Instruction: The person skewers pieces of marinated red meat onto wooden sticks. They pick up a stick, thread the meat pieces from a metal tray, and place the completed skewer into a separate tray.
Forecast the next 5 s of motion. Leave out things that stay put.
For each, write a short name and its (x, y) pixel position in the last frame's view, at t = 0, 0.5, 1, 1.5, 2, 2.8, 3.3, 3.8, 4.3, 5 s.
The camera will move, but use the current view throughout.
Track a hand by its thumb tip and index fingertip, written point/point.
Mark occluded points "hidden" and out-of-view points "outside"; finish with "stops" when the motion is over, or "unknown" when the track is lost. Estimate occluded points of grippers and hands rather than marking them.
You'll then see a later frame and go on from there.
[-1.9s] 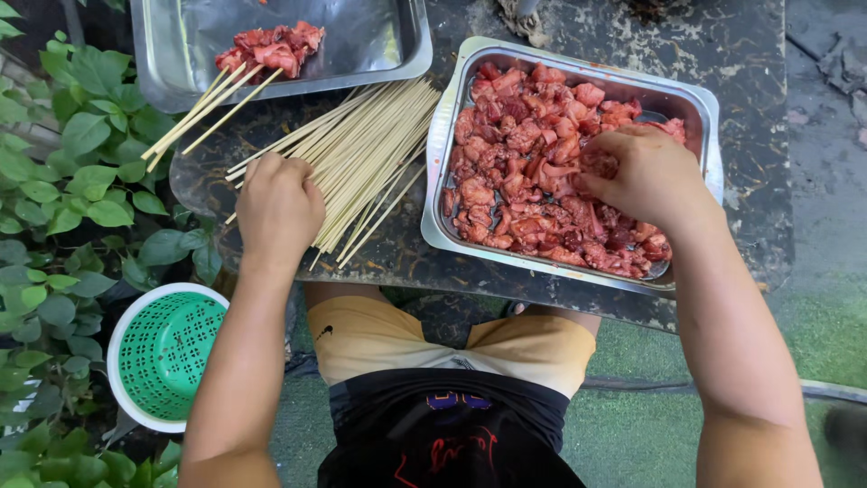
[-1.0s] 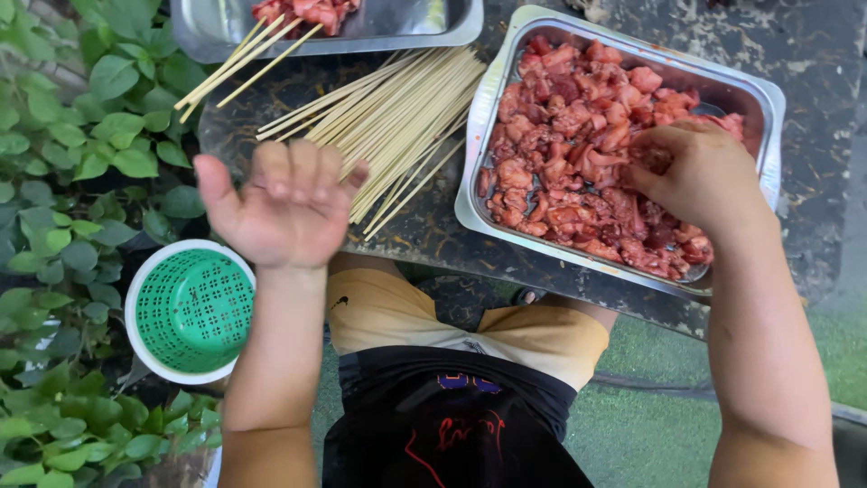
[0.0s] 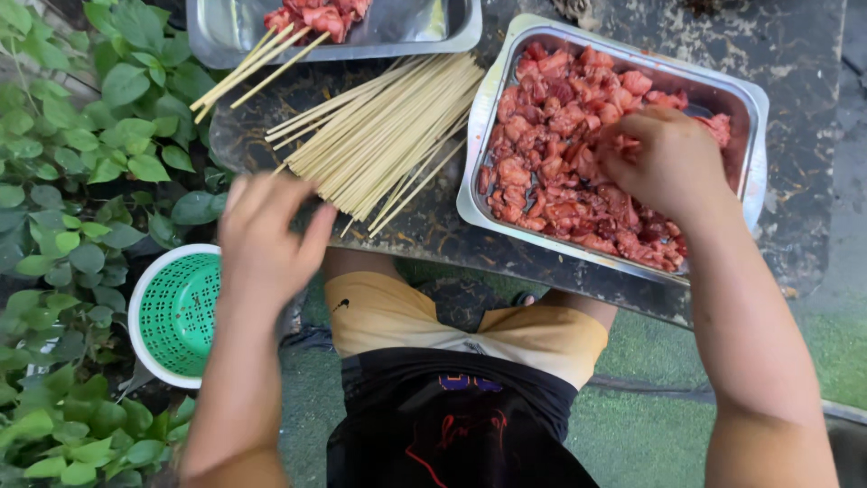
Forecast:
wooden skewer: hidden hidden hidden (486, 142) (523, 159) (498, 177) (584, 152) (589, 163) (591, 170) (594, 137)
pinkish-red marinated meat piece: hidden hidden hidden (639, 119) (631, 153) (586, 192) (696, 106) (676, 130) (657, 136) (599, 126)
left hand: (326, 203)/(316, 187) (350, 146)/(358, 130) (339, 150)/(340, 147) (408, 176)/(415, 168) (457, 169)/(448, 176) (449, 158)/(441, 168) (509, 183)/(505, 207) (517, 202)/(508, 212) (532, 204)/(526, 230) (520, 193)/(526, 198)
right hand: (612, 154)/(606, 141) (519, 99)/(511, 85) (510, 120)/(524, 117) (630, 108)/(623, 107) (615, 153)/(620, 134) (571, 200)/(587, 208) (752, 114)/(631, 78) (799, 68)/(702, 119) (738, 70)/(675, 134) (645, 99)/(602, 122)

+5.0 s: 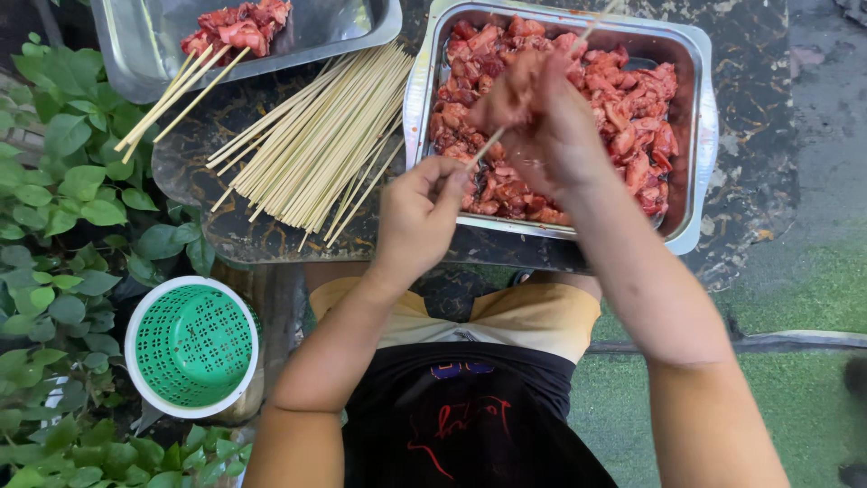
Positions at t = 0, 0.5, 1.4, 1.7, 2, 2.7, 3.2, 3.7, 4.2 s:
wooden skewer: (526, 107) (439, 104) (447, 121) (452, 119) (436, 116) (439, 119) (476, 154) (479, 162) (470, 164)
pinkish-red marinated meat piece: (519, 95) (446, 100) (455, 110) (454, 111) (444, 108) (444, 112) (471, 156) stops
dark red marinated meat piece: hidden hidden hidden hidden hidden (504, 117) (596, 93) (595, 121) (579, 133)
left hand: (462, 176)/(471, 180) (396, 183)/(400, 184) (413, 197)/(409, 192) (417, 200)/(413, 194) (403, 198)/(400, 192) (402, 203)/(397, 193) (404, 198)/(400, 207) (402, 201)/(393, 217) (407, 190)/(398, 197)
right hand: (555, 59)/(523, 91) (471, 167)/(457, 152) (477, 191)/(450, 171) (481, 195)/(465, 183) (443, 189)/(445, 166) (498, 128)/(493, 102) (590, 108)/(593, 74) (596, 129)/(600, 100) (575, 142)/(579, 123)

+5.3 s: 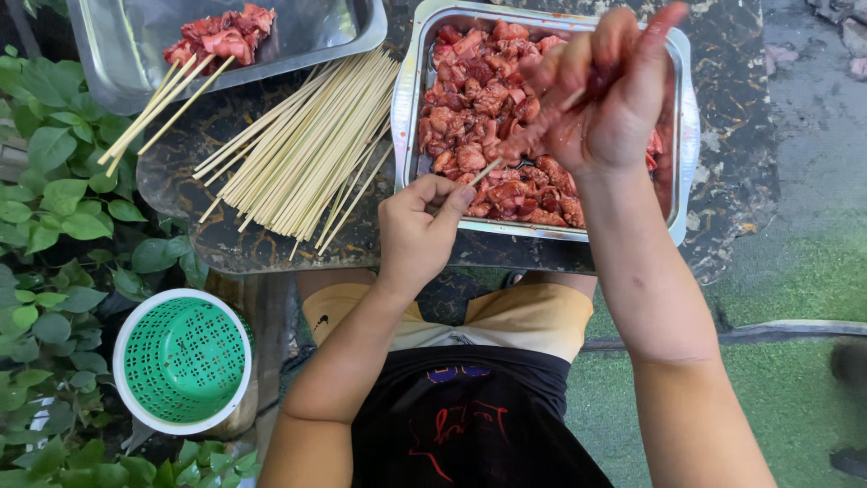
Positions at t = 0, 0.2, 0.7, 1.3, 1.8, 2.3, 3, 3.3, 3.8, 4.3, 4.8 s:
wooden skewer: (528, 136) (534, 106) (536, 111) (396, 86) (191, 83) (191, 83) hidden hidden hidden hidden hidden
pinkish-red marinated meat piece: (532, 133) (534, 106) (540, 101) (428, 37) (232, 39) (232, 39) hidden hidden hidden hidden hidden
dark red marinated meat piece: (610, 70) (601, 25) (594, 10) hidden hidden hidden hidden hidden hidden hidden hidden
wooden skewer: hidden hidden hidden hidden hidden hidden hidden (394, 135) (397, 126) (392, 132) (350, 156)
pinkish-red marinated meat piece: hidden hidden hidden hidden hidden hidden hidden hidden hidden (441, 143) (532, 72)
left hand: (468, 189)/(466, 203) (471, 189)/(477, 190) (493, 196)/(493, 213) (362, 145)/(364, 136) (272, 124)/(267, 123) (288, 166)/(297, 161) (307, 172)/(318, 163) (325, 199)/(331, 191) (326, 197)/(333, 186) (322, 203)/(329, 193) (349, 188)/(358, 181)
right hand: (681, 23)/(606, 72) (587, 35)/(548, 19) (547, 41)/(518, 60) (493, 118)/(525, 29) (546, 119)/(533, 111) (561, 107)/(560, 78) (480, 167)/(467, 157) (512, 100)/(503, 105) (460, 146)/(441, 108) (444, 160)/(445, 147) (523, 88)/(529, 90)

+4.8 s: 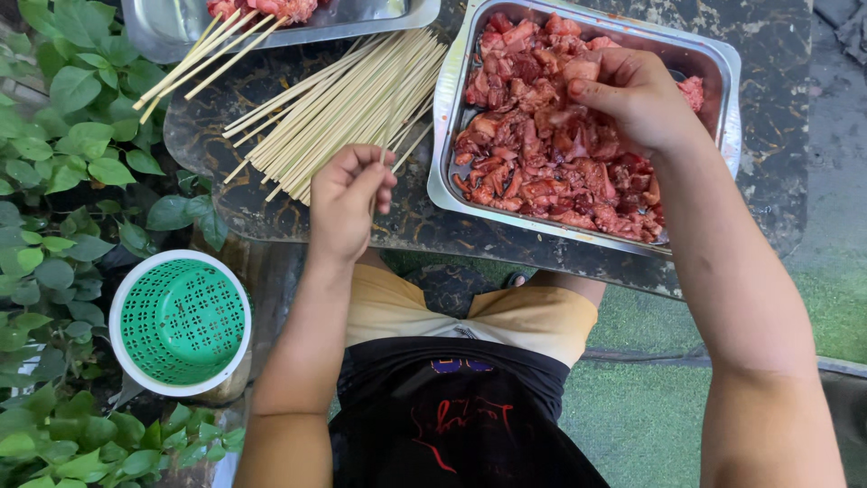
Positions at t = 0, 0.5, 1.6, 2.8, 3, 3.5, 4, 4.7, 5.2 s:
wooden skewer: (386, 136) (469, 95) (445, 119) stops
wooden skewer: hidden hidden (298, 114) (302, 116) (285, 128) (442, 417) (398, 396) stops
pinkish-red marinated meat piece: (583, 73) (583, 85) (590, 96) (602, 108) (604, 107) (605, 110) (608, 115) stops
left hand: (383, 168)/(393, 162) (413, 137)/(417, 121) (250, 307)/(285, 321) (271, 199)/(273, 182) (223, 174)/(221, 168) (437, 412)/(490, 368) (495, 429)/(541, 379) (489, 389)/(526, 333) (484, 363)/(517, 304)
right hand: (570, 88)/(576, 91) (567, 102)/(565, 86) (584, 114)/(582, 97) (600, 125)/(603, 112) (599, 123)/(618, 122) (601, 126)/(617, 125) (605, 131)/(630, 136) (603, 132)/(617, 129) (604, 135)/(614, 127)

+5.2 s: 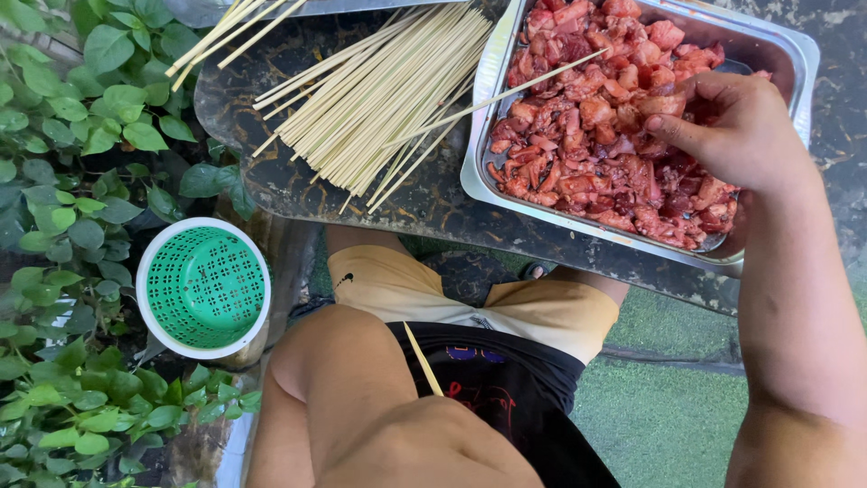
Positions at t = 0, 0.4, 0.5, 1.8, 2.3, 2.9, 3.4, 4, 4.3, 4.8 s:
wooden skewer: (494, 98) (494, 98) (494, 98) (494, 98) (494, 98) (516, 81) (584, 102) (631, 79) (632, 80) (593, 79)
wooden skewer: (439, 392) (440, 390) (442, 384) (361, 35) (299, 77) (315, 73) stops
pinkish-red marinated meat piece: (661, 106) (661, 107) (660, 107) (699, 73) (694, 62) (680, 73) (733, 63) (692, 92) (694, 94) (652, 107)
left hand: (528, 365)/(569, 306) (523, 340)/(563, 278) (514, 329)/(554, 268) (353, 44)/(369, 24) (386, 59)/(394, 56) (454, 109)/(462, 115) (483, 135)/(491, 125) (521, 98)/(504, 106) (507, 96)/(489, 112) (502, 83)/(483, 92)
right hand: (655, 123)/(667, 115) (656, 124)/(669, 118) (656, 124)/(668, 119) (679, 89)/(679, 69) (708, 62)/(685, 63) (690, 84)/(697, 72) (742, 86)/(746, 70) (697, 97)/(706, 73) (704, 104)/(707, 77) (648, 120)/(658, 97)

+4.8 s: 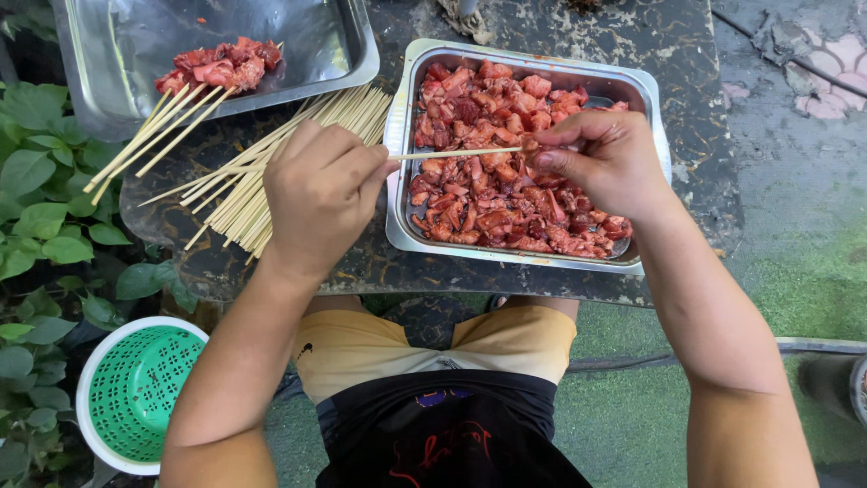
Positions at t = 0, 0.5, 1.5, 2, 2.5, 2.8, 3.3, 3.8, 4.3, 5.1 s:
wooden skewer: (427, 155) (434, 169) (531, 164) (540, 167) (524, 197) (522, 190) (515, 174) (520, 171) (479, 158) (436, 176)
pinkish-red marinated meat piece: (535, 148) (523, 159) (604, 113) (598, 112) (589, 124) (574, 123) (561, 123) (541, 146) (494, 132) (451, 154)
left hand: (400, 151)/(384, 162) (409, 171)/(399, 179) (477, 202)/(484, 210) (487, 212)/(494, 222) (497, 224)/(509, 235) (487, 218)/(487, 247) (474, 211)/(478, 225) (492, 204)/(495, 207) (451, 205)/(466, 195) (397, 227)/(399, 201)
right hand: (535, 159)/(538, 139) (520, 176)/(530, 161) (668, 80)/(599, 65) (637, 51)/(598, 108) (605, 65)/(581, 118) (678, 49)/(594, 50) (645, 53)/(572, 58) (571, 78)/(548, 132) (556, 142)/(505, 96) (544, 134)/(528, 121)

